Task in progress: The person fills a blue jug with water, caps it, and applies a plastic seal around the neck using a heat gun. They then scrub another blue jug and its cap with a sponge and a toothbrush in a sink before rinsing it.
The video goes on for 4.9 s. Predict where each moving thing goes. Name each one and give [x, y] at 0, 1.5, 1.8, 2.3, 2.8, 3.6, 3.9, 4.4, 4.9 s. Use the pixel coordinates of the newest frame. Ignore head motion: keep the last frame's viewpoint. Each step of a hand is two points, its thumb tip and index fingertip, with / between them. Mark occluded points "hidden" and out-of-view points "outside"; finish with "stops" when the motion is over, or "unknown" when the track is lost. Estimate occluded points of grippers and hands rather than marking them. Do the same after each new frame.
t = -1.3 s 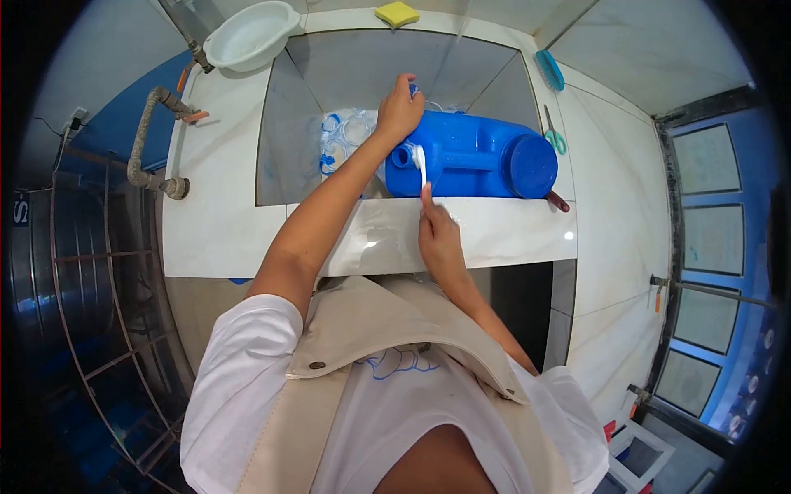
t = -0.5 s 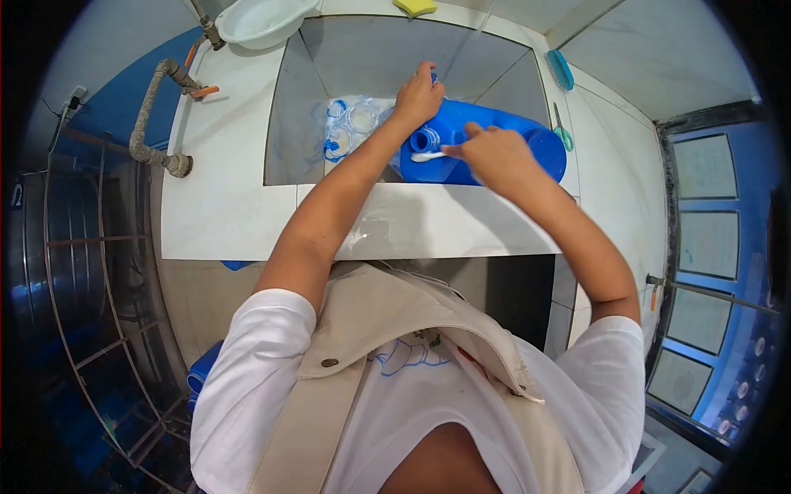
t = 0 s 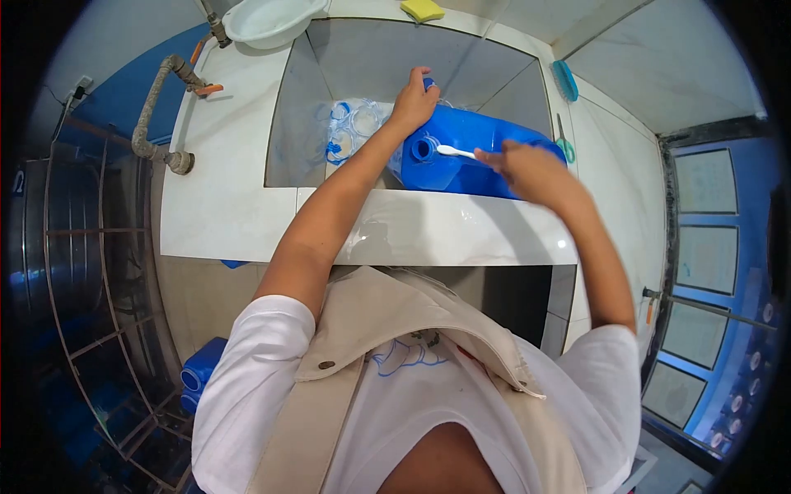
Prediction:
large blue plastic jug: [476, 153] [474, 161] [483, 156] [485, 157] [480, 156] [478, 157] [480, 159] [481, 140] [476, 120]
pink and white toothbrush: [472, 154] [444, 135] [441, 153] [435, 163] [427, 188] [461, 166] [487, 147] [578, 126] hidden
small blue cap: [428, 83] [421, 82] [426, 83] [430, 83] [428, 83] [431, 86] [443, 92] hidden hidden
left hand: [435, 87]/[429, 70] [430, 84]/[422, 71] [432, 87]/[424, 70] [435, 88]/[426, 70] [434, 86]/[425, 66] [437, 91]/[434, 73] [449, 100]/[447, 82] [518, 112]/[524, 100] [521, 69]/[519, 56]
right hand: [505, 172]/[476, 156] [462, 144]/[461, 144] [451, 189]/[450, 161] [432, 201]/[442, 170] [432, 210]/[438, 192] [480, 179]/[483, 174] [508, 161]/[506, 152] [584, 136]/[586, 134] [488, 12]/[482, 15]

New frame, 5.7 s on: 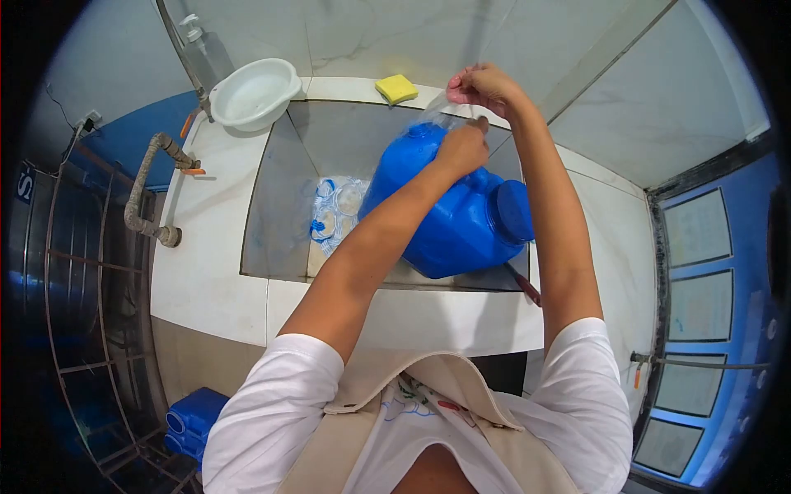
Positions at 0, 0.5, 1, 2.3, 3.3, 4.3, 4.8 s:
large blue plastic jug: [445, 207] [446, 248] stops
pink and white toothbrush: hidden hidden [575, 239] [479, 135] [462, 144] [467, 191] [488, 151]
small blue cap: hidden [455, 118] [449, 133] [441, 132] [430, 118] [463, 111] [458, 107]
left hand: [482, 141]/[482, 126] [461, 102]/[465, 96] [459, 120]/[456, 127] [453, 119]/[451, 123] [438, 106]/[445, 115] [465, 114]/[466, 111] [469, 109]/[474, 101]
right hand: [459, 79]/[453, 83] [463, 81]/[458, 85] [577, 196]/[579, 200] [491, 139]/[488, 133] [469, 147]/[461, 148] [485, 194]/[479, 192] [488, 139]/[478, 146]

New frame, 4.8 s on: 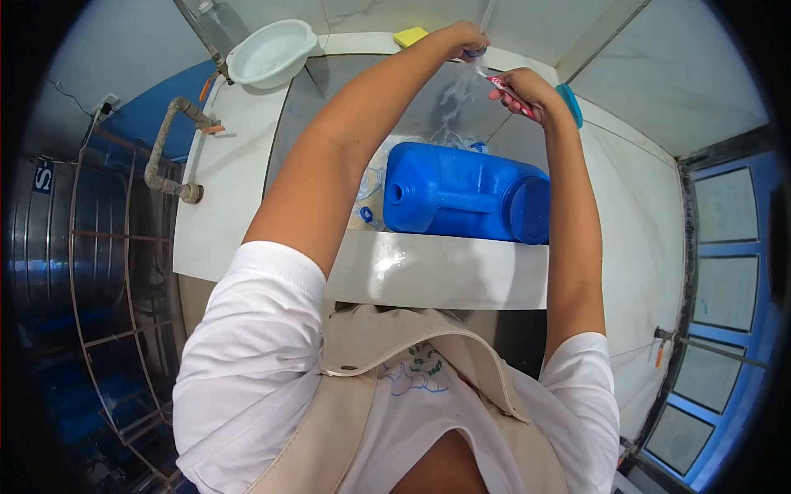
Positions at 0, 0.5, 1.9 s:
pink and white toothbrush: [506, 91] [482, 110] [583, 230]
small blue cap: [475, 52] [446, 56] [386, 191]
left hand: [486, 53]/[491, 46] [460, 48]/[460, 52] [403, 203]/[392, 182]
right hand: [505, 80]/[495, 86] [496, 116]/[483, 107] [586, 241]/[591, 229]

